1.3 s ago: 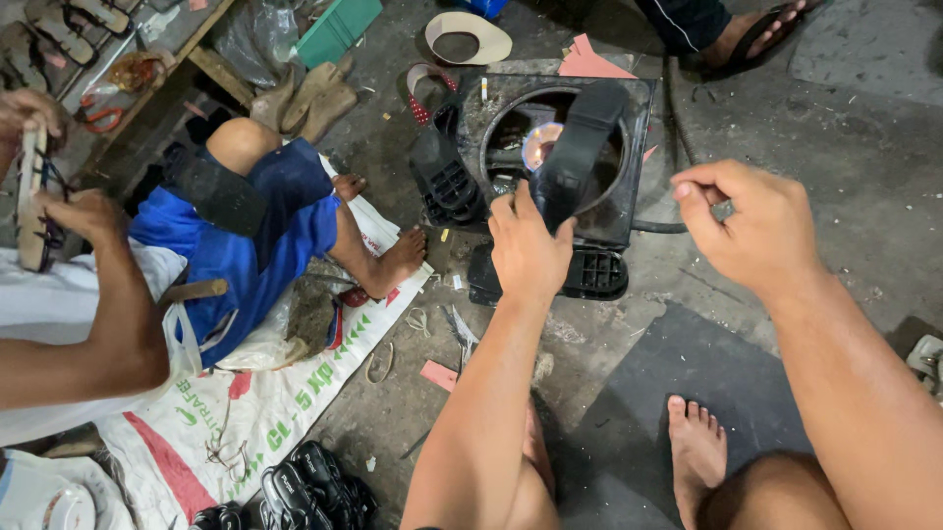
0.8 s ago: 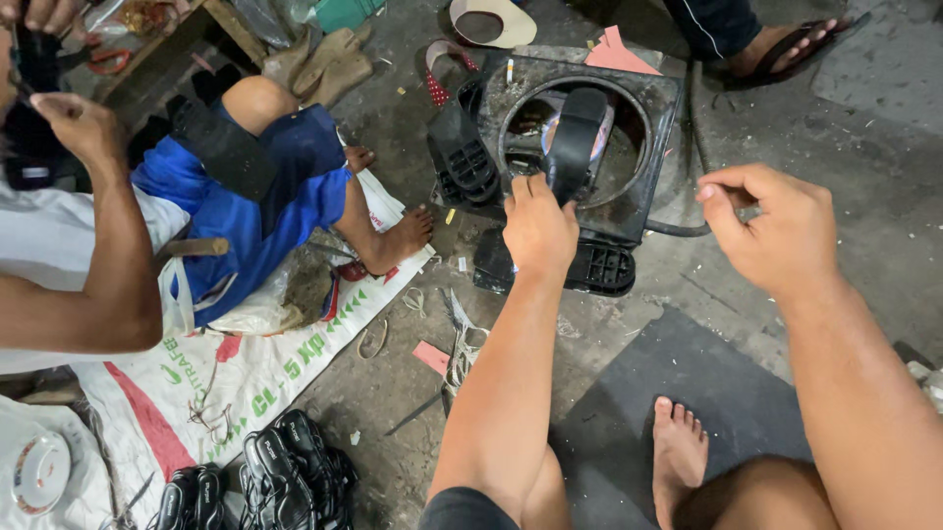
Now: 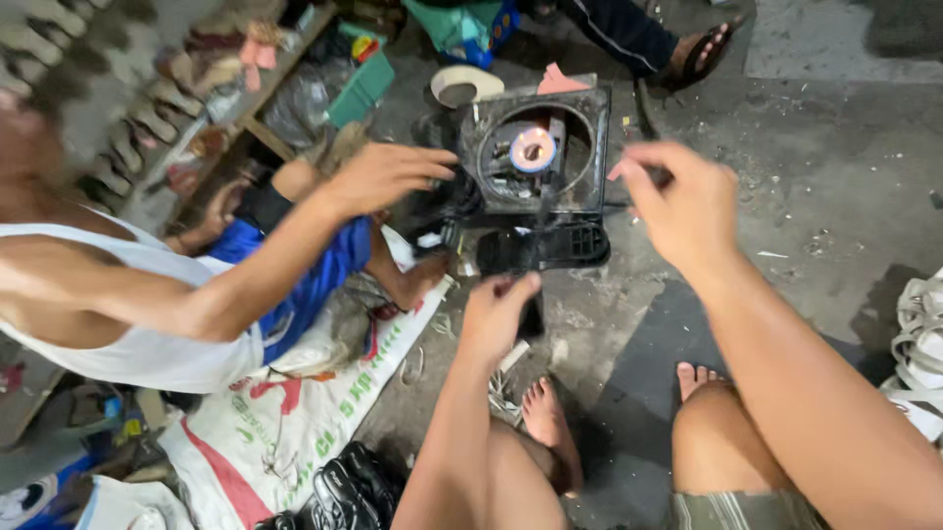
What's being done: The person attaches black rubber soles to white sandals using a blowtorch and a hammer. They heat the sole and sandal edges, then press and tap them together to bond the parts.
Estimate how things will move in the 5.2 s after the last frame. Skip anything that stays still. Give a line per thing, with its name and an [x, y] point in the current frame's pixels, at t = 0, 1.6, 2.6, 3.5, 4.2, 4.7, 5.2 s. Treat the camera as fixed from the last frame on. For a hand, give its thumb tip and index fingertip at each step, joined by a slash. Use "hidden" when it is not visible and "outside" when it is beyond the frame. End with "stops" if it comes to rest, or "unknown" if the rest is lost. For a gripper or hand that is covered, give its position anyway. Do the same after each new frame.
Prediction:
black rubber sole: [538, 253] [724, 525] stops
white strappy sandal: hidden hidden [531, 293] [447, 122] [531, 187] [587, 267] [661, 373]
left hand: [531, 280]/[512, 281] [506, 451]/[505, 426] [462, 277]/[505, 242] [604, 312]/[578, 294] [584, 313]/[549, 296] unknown
right hand: [633, 163]/[635, 151] outside [572, 339]/[566, 260] [443, 120]/[444, 92] [510, 210]/[511, 182] unknown

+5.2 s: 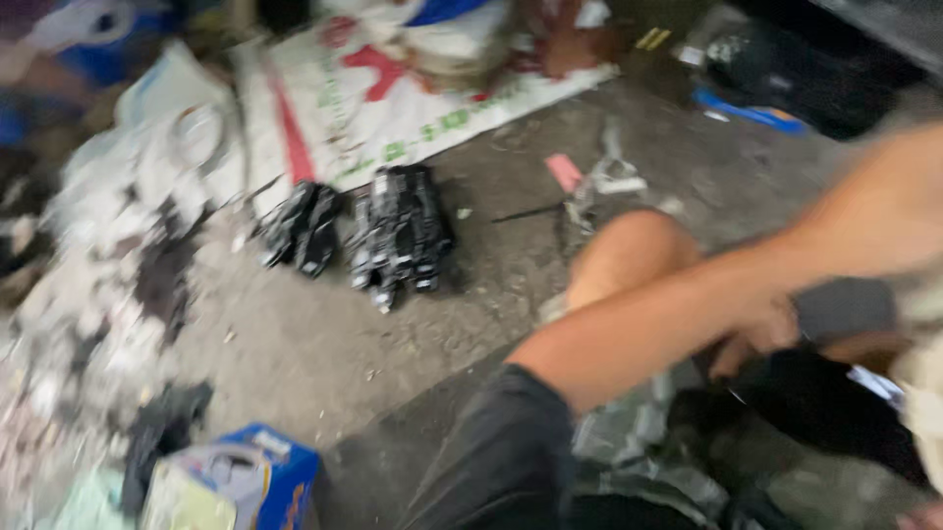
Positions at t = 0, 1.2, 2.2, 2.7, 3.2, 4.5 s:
black rubber sole: [825, 409] outside outside outside outside outside
white strappy sandal: [921, 383] outside outside outside [887, 515] outside
left hand: outside [866, 484]/[912, 440] outside outside [769, 424]/[782, 376] outside
right hand: [919, 412]/outside outside outside outside outside outside

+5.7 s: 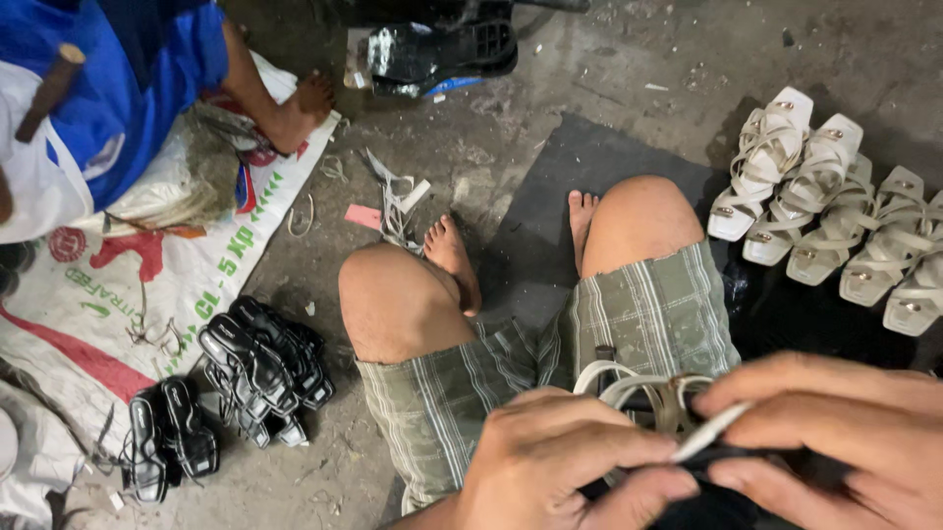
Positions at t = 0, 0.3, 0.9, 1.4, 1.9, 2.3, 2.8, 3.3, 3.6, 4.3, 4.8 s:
black rubber sole: [707, 461] [681, 434] [638, 330] [609, 335] [584, 325] [631, 276] [655, 275] [646, 284] [643, 291] [810, 351] [686, 364]
white strappy sandal: [670, 412] [667, 402] [657, 303] [605, 288] [590, 361] [573, 298] [530, 301] [533, 306] [538, 302] [752, 364] [688, 417]
left hand: [678, 488]/[661, 454] [650, 463]/[635, 432] [638, 350]/[612, 302] [578, 327]/[547, 303] [455, 307]/[443, 289] [649, 301]/[630, 268] [663, 288]/[651, 283] [679, 302]/[660, 268] [683, 303]/[670, 273] [763, 390]/[756, 330] [683, 449]/[638, 376]
right hand: [733, 470]/[731, 433] [762, 417]/[748, 403] [680, 354]/[683, 310] [644, 310]/[647, 298] [690, 340]/[685, 295] [679, 304]/[683, 256] [674, 301]/[677, 263] [681, 308]/[674, 280] [692, 309]/[681, 282] [821, 371]/[818, 315] [711, 426]/[675, 364]

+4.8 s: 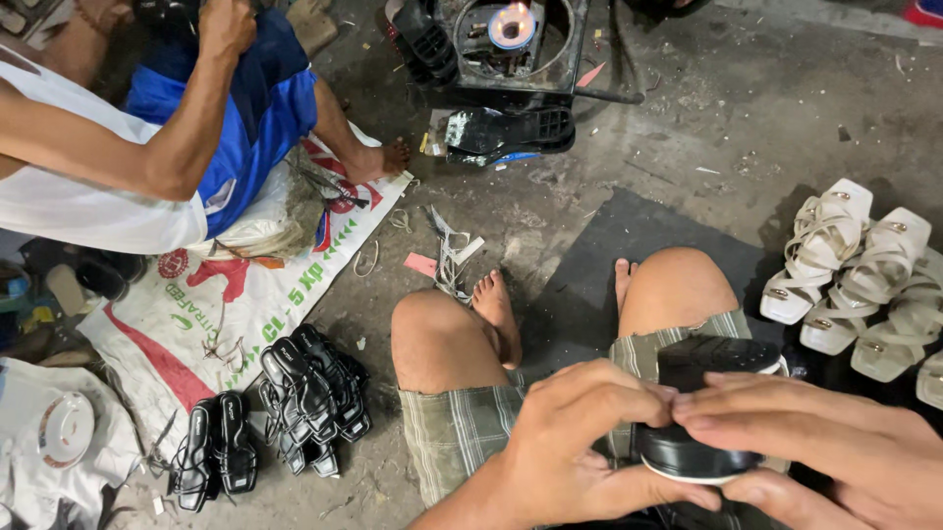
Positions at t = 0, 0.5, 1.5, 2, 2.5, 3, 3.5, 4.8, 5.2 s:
black rubber sole: [707, 412] [639, 361] [660, 352] [665, 354] [659, 357] [677, 346] hidden [594, 396] [583, 435]
white strappy sandal: [707, 464] [673, 397] [675, 398] [679, 397] [672, 397] [694, 397] [630, 221] [577, 403] [564, 426]
black-handled hammer: [727, 453] [727, 453] hidden hidden hidden hidden hidden hidden [663, 447]
left hand: [700, 493]/[656, 416] [651, 397]/[627, 337] [648, 393]/[633, 371] [636, 412]/[632, 369] [650, 396]/[622, 374] [667, 419]/[631, 379] [553, 327]/[535, 303] [590, 398]/[522, 302] [583, 427]/[532, 322]
right hand: [734, 479]/[698, 412] [676, 374]/[669, 351] [670, 399]/[677, 376] [668, 400]/[677, 375] [666, 408]/[677, 378] [669, 415]/[663, 385] [643, 408]/[636, 359] [633, 483]/[618, 405] [694, 492]/[648, 449]

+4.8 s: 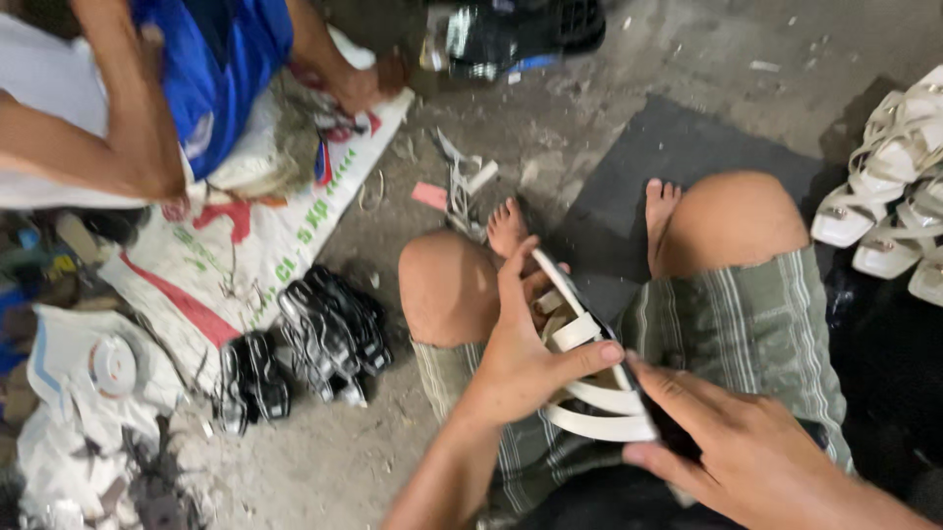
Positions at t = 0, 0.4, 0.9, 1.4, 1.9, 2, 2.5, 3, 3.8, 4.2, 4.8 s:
black rubber sole: [611, 353] [599, 397] [610, 367] [615, 357] [602, 362] [602, 365] [609, 380] [611, 391] [591, 382] [619, 407] [622, 399]
white strappy sandal: [592, 361] [577, 387] [590, 362] [595, 354] [584, 359] [585, 363] [587, 380] [587, 393] [566, 394] [589, 419] [589, 403]
black-handled hammer: hidden [679, 390] [730, 455] [707, 464] [706, 432] [712, 433] [723, 422] [721, 401] [727, 427] [748, 443] [749, 404]
left hand: [608, 362]/[531, 249] [599, 388]/[543, 272] [605, 440]/[589, 280] [612, 442]/[598, 278] [599, 431]/[586, 291] [593, 433]/[582, 298] [597, 419]/[578, 278] [601, 397]/[575, 274] [582, 427]/[554, 292] [615, 464]/[594, 339] [609, 419]/[574, 288]
right hand: [651, 441]/[638, 360] [716, 445]/[668, 400] [670, 457]/[662, 437] [646, 455]/[642, 435] [644, 443]/[638, 427] [650, 445]/[642, 428] [660, 437]/[644, 419] [649, 415]/[641, 399] [671, 445]/[655, 421] [693, 474]/[667, 456] [676, 434]/[663, 419]

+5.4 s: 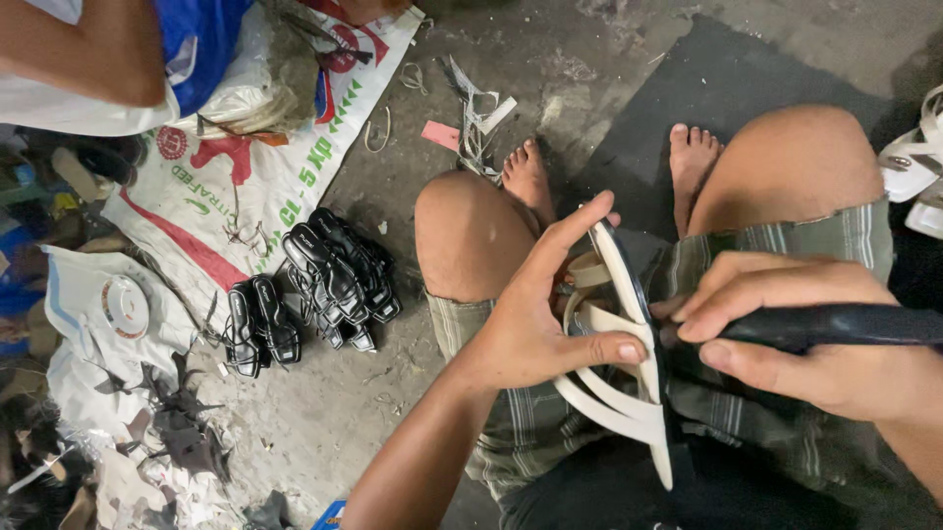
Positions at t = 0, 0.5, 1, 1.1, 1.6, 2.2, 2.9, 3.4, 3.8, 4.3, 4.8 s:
black rubber sole: [656, 346] [680, 333] [694, 352] [698, 354] [696, 348] [691, 385] [696, 422] [708, 402] [717, 387] [679, 333] [672, 331]
white strappy sandal: [619, 353] [643, 349] [653, 379] [653, 382] [661, 348] [660, 373] [646, 390] [618, 349] [668, 361] [651, 333] [656, 338]
black-handled hammer: [803, 325] [839, 373] [867, 377] [874, 376] [886, 412] [840, 433] [836, 455] [843, 458] [845, 408] [802, 474] [824, 447]
left hand: [638, 345]/[605, 208] [672, 360]/[660, 272] [687, 380]/[694, 301] [696, 375]/[700, 295] [689, 405]/[694, 262] [683, 423]/[708, 343] [690, 436]/[693, 405] [706, 454]/[694, 429] [738, 446]/[715, 323] [685, 375]/[632, 246] [680, 419]/[654, 275]
right hand: [713, 361]/[695, 344] [730, 378]/[725, 361] [750, 392]/[738, 368] [752, 385]/[740, 364] [774, 414]/[760, 392] [748, 444]/[737, 420] [752, 466]/[732, 444] [772, 476]/[751, 458] [748, 444]/[712, 398] [706, 459]/[724, 397] [744, 458]/[736, 438]

